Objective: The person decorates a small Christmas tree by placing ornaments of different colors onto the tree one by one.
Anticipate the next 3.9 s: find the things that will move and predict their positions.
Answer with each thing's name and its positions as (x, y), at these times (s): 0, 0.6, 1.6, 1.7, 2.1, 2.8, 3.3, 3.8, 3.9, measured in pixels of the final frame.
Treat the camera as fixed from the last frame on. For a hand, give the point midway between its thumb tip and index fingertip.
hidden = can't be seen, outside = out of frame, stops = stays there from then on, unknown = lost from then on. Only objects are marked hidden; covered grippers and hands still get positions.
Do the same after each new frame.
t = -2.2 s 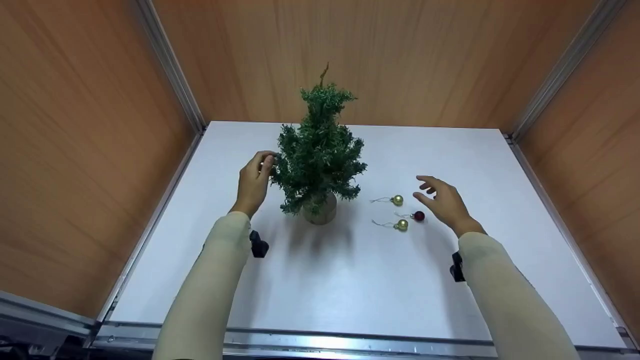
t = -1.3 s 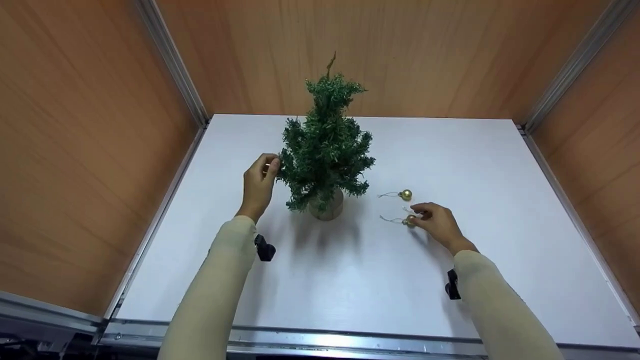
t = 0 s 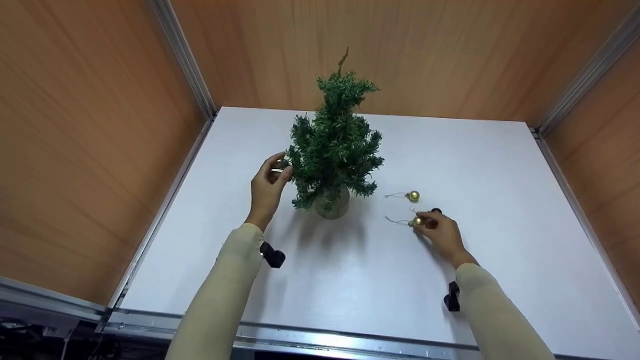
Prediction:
gold ball ornament: (417, 222) (417, 224) (417, 226) (417, 225) (416, 224) (415, 217) (414, 213) (411, 208) (411, 207)
right hand: (412, 222) (412, 222) (410, 225) (410, 225) (410, 223) (408, 216) (408, 212) (405, 207) (404, 205)

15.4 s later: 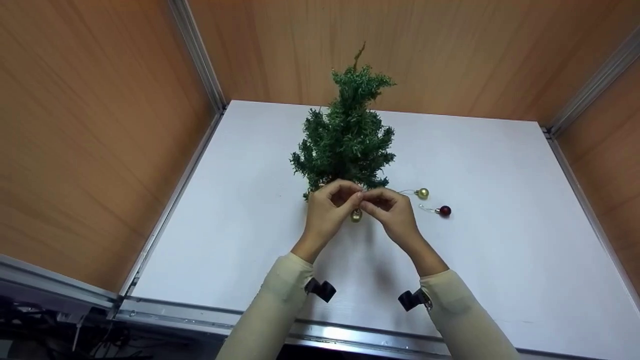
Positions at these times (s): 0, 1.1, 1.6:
gold ball ornament: (356, 215) (354, 197) (358, 191)
left hand: (356, 192) (349, 177) (347, 169)
right hand: (355, 201) (355, 180) (357, 170)

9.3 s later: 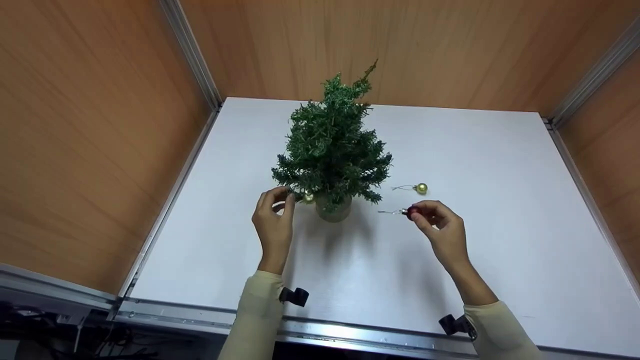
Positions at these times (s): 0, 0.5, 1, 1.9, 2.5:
dark red ball ornament: (412, 213) (410, 213) (407, 213) (404, 212) (398, 210)
right hand: (408, 210) (405, 210) (404, 210) (400, 209) (394, 207)

